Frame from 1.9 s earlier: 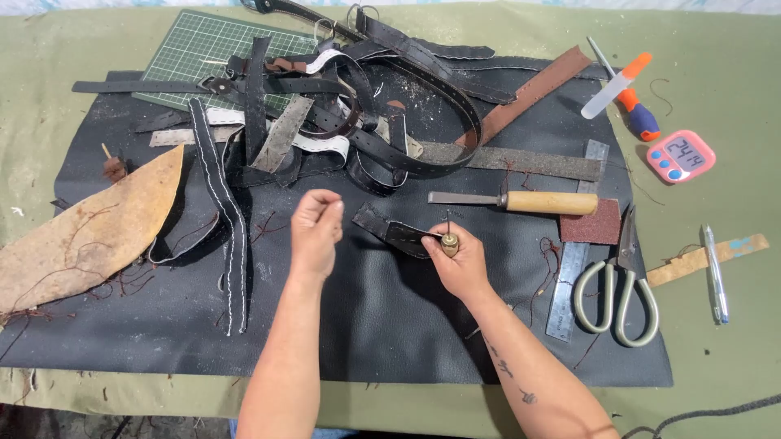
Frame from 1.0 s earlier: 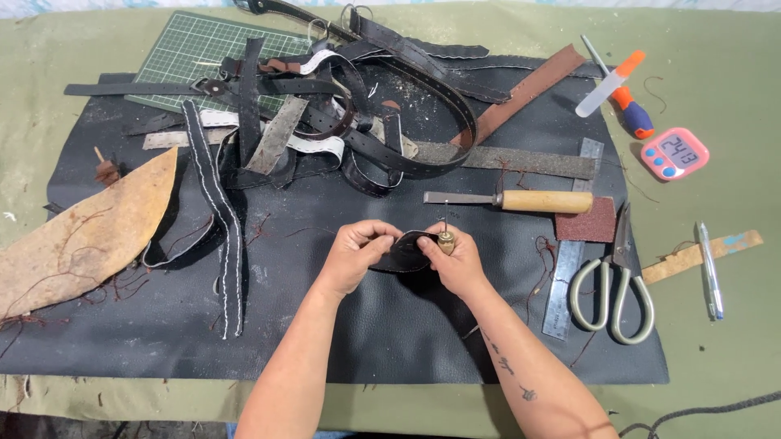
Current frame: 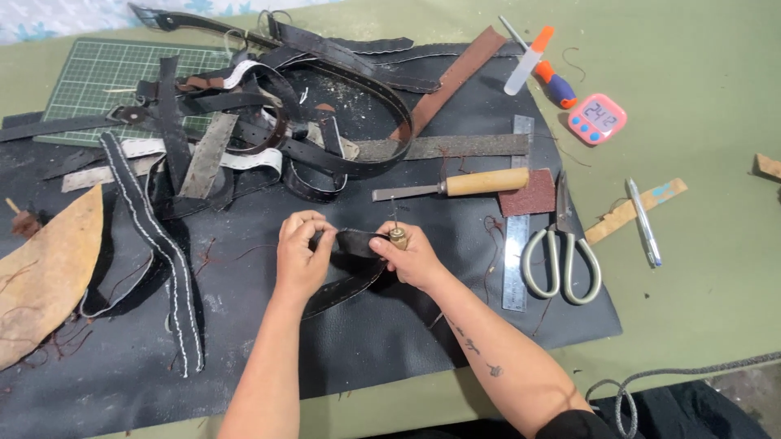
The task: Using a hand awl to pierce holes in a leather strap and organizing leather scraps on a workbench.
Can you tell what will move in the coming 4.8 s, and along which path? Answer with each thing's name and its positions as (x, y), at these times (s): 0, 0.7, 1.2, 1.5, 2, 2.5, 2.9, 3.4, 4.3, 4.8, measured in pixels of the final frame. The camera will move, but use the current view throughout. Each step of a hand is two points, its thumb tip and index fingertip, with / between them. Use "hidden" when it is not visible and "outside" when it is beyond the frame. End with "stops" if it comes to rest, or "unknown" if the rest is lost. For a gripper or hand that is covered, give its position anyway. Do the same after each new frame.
black leather strap with grey underside: (361, 252) (364, 249) (348, 257) (349, 255) (348, 256) (348, 256) (348, 256) (348, 256) (347, 263) (346, 270)
wooden-handled awl with brass collar: (398, 237) (398, 230) (360, 255) (359, 257) (360, 256) (361, 256) (362, 255) (363, 256) (364, 257) (368, 252)
left hand: (330, 230)/(333, 232) (327, 229)/(326, 221) (323, 228)/(326, 224) (319, 228)/(324, 221) (321, 227)/(326, 220) (320, 227)/(324, 221) (322, 228)/(327, 223) (327, 230)/(330, 220) (327, 229)/(336, 229) (321, 245)/(313, 225)
right hand: (371, 240)/(375, 241) (382, 234)/(390, 207) (355, 262)/(342, 242) (360, 266)/(341, 240) (360, 265)/(345, 239) (361, 264)/(348, 239) (360, 264)/(347, 238) (360, 264)/(345, 238) (359, 265)/(348, 239) (359, 262)/(353, 243)

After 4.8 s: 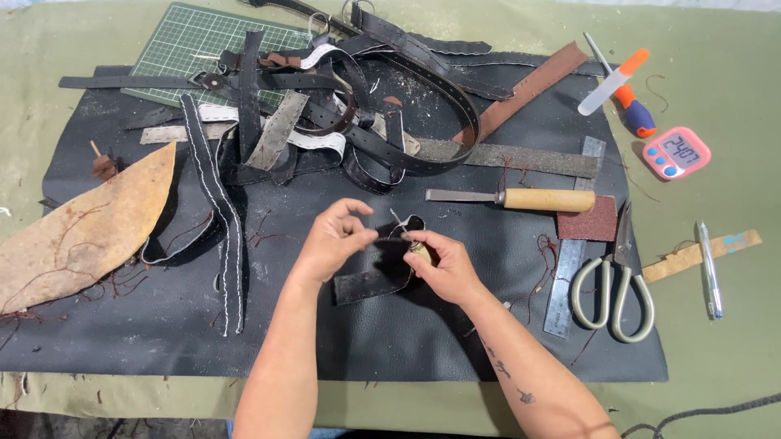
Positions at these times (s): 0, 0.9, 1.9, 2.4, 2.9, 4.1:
black leather strap with grey underside: (393, 262) (391, 262) (404, 249) (400, 249) (404, 248) (415, 224)
left hand: (374, 234)/(370, 213) (389, 233)/(393, 229) (400, 236)/(399, 238) (370, 214)/(374, 220) (297, 196)/(298, 193) (404, 227)/(404, 227)
right hand: (407, 257)/(404, 237) (404, 260)/(401, 249) (412, 257)/(397, 243) (408, 263)/(392, 255) (417, 246)/(402, 236) (421, 245)/(404, 228)

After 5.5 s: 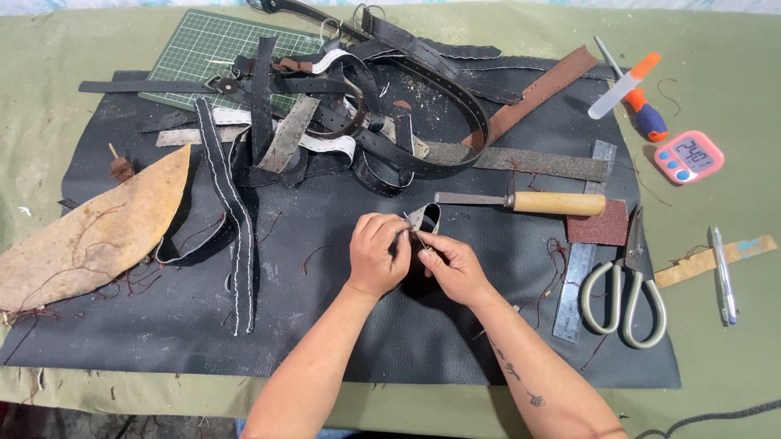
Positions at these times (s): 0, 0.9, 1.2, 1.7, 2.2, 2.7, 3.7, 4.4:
black leather strap with grey underside: (425, 226) (412, 243) (427, 224) (425, 223) (426, 225) (426, 228) (413, 234) (414, 234)
left hand: (407, 228)/(408, 227) (354, 209)/(352, 205) (409, 233)/(407, 230) (409, 233)/(398, 226) (408, 230)/(405, 230) (400, 228)/(402, 232) (384, 218)/(388, 222) (378, 213)/(383, 216)

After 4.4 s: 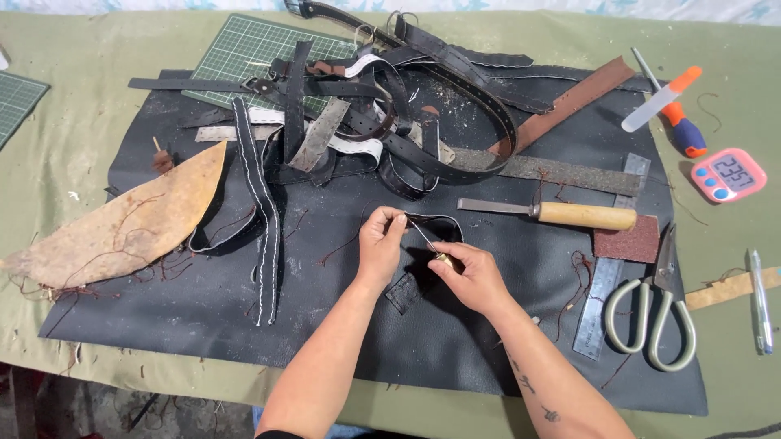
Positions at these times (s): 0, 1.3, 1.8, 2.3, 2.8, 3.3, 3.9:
black leather strap with grey underside: (437, 238) (443, 236) (448, 233) (438, 245) (419, 218) (436, 229) (437, 235)
wooden-handled awl with brass collar: (442, 259) (440, 258) (443, 256) (475, 243) (500, 233) (474, 244) (454, 248)
left hand: (402, 215)/(406, 218) (412, 219)/(414, 224) (423, 234)/(426, 228) (411, 224)/(414, 221) (358, 202)/(360, 200) (407, 221)/(404, 221) (396, 210)/(397, 208)
right hand: (432, 263)/(432, 246) (438, 259)/(427, 250) (438, 256)/(428, 247) (477, 239)/(466, 231) (486, 230)/(501, 207) (465, 244)/(481, 209) (445, 253)/(446, 231)

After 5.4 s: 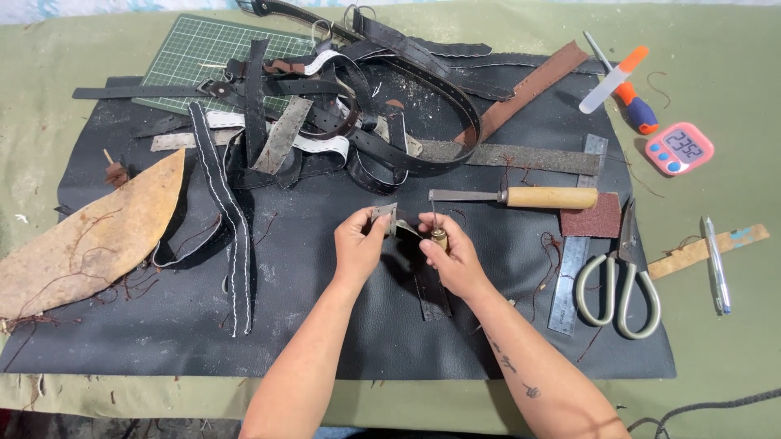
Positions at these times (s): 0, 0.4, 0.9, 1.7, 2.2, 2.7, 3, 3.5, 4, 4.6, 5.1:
black leather strap with grey underside: (415, 250) (404, 252) (396, 256) (397, 256) (396, 259) (398, 259) (402, 265) (408, 265) (408, 262) (411, 259) (414, 265)
wooden-handled awl with brass collar: (438, 235) (426, 248) (415, 250) (413, 252) (412, 252) (414, 252) (418, 251) (421, 248) (420, 249) (421, 252) (418, 255)
left hand: (386, 215)/(387, 210) (375, 215)/(378, 202) (383, 217)/(388, 208) (385, 218)/(390, 207) (384, 214)/(386, 213) (390, 218)/(391, 218) (399, 224)/(401, 225) (404, 230)/(403, 235) (401, 228)/(400, 232) (404, 235)/(404, 228) (404, 239)/(387, 243)
right hand: (424, 239)/(422, 219) (424, 249)/(407, 232) (415, 251)/(400, 232) (413, 252)/(398, 234) (410, 254)/(397, 236) (412, 252)/(398, 234) (416, 250)/(401, 231) (418, 252)/(409, 232) (414, 253)/(404, 235) (415, 252)/(401, 238) (413, 258)/(398, 247)

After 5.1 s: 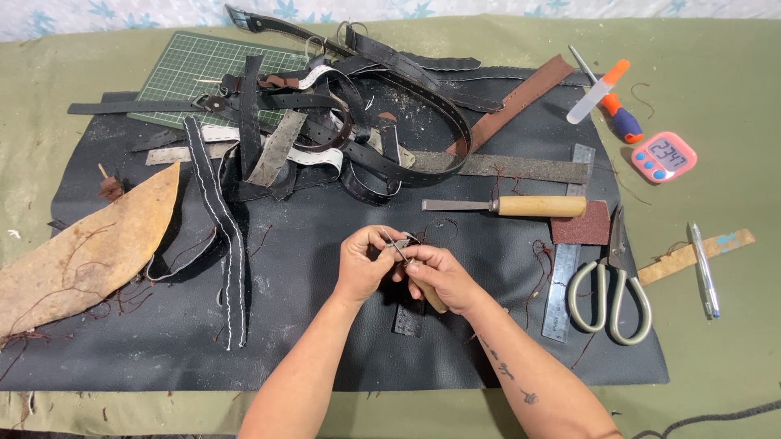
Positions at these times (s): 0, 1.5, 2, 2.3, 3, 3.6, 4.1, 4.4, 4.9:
black leather strap with grey underside: (409, 274) (408, 276) (408, 272) (409, 273) (398, 252) (410, 273) (414, 273) (405, 265) (361, 219)
wooden-handled awl with brass collar: (412, 265) (414, 259) (407, 262) (406, 263) (418, 261) (437, 249) (450, 244) (443, 252) (458, 241)
left hand: (398, 248)/(381, 253) (394, 234)/(401, 251) (372, 228)/(379, 245) (369, 227)/(377, 242) (353, 216)/(363, 218) (398, 234)/(403, 240) (394, 230)/(400, 239) (371, 224)/(378, 228) (307, 207)/(316, 210)
right hand: (407, 268)/(392, 256) (410, 262)/(397, 249) (402, 268)/(391, 252) (399, 269)/(392, 248) (411, 264)/(400, 249) (412, 252)/(419, 245) (424, 241)/(431, 235) (426, 257)/(425, 242) (444, 235)/(445, 223)

